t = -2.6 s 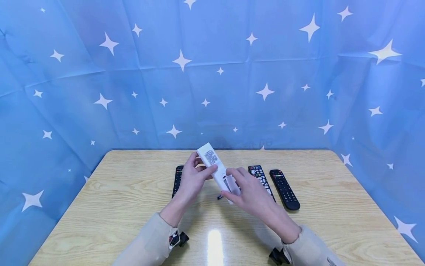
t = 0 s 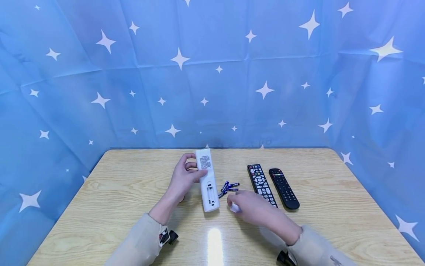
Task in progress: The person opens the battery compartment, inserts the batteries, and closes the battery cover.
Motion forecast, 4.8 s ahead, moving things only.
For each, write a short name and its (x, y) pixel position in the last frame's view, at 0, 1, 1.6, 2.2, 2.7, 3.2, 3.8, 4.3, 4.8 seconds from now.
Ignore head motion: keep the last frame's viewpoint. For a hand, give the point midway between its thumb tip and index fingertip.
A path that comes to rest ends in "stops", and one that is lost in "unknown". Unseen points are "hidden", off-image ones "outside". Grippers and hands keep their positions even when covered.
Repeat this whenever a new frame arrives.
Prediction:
blue battery: (232, 190) hidden hidden hidden (228, 184) (220, 184) (214, 192) (214, 195) (215, 196)
right hand: (237, 211) (235, 192) (234, 192) (234, 190) (231, 184) (223, 185) (219, 189) stops

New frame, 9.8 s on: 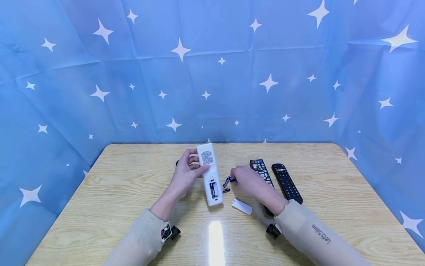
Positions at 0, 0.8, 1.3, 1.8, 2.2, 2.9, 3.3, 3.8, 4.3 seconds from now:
blue battery: (234, 180) (234, 182) (233, 178) (232, 178) (230, 178) (224, 183) (221, 185) stops

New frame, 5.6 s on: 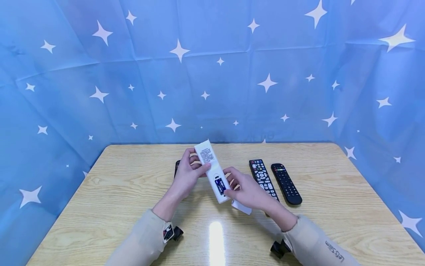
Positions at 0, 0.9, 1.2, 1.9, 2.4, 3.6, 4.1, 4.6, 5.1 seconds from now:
white battery cover: (242, 208) (242, 208) (241, 207) (240, 208) (241, 205) hidden (224, 192) stops
right hand: (227, 184) (235, 190) (239, 198) (240, 203) (240, 199) unknown

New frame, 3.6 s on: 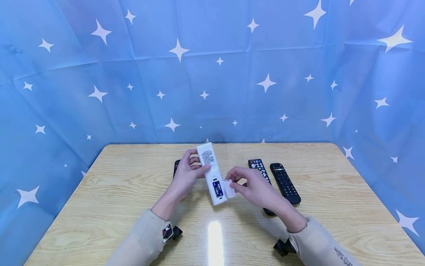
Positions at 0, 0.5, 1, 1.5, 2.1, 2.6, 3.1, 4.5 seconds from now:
white remote control: (212, 174) (214, 175) (214, 176) (216, 176) (218, 178) (218, 176) (219, 175) (221, 173)
left hand: (211, 159) (213, 160) (214, 160) (216, 162) (218, 163) (217, 160) (218, 162) (225, 165)

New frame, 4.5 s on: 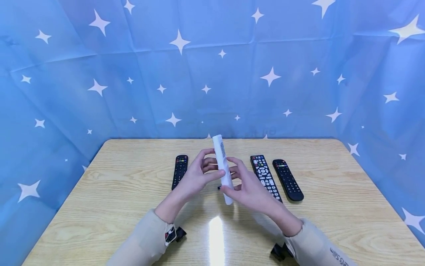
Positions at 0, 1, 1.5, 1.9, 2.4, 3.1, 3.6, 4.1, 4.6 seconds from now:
white remote control: (223, 170) (209, 169) (206, 174) (203, 175) stops
left hand: (226, 161) (215, 160) (212, 165) (210, 168) (210, 172) (206, 163) (193, 158) (185, 165) (188, 170)
right hand: (228, 173) (230, 177) (234, 182) (233, 184) (233, 186) (234, 188) (235, 188) stops

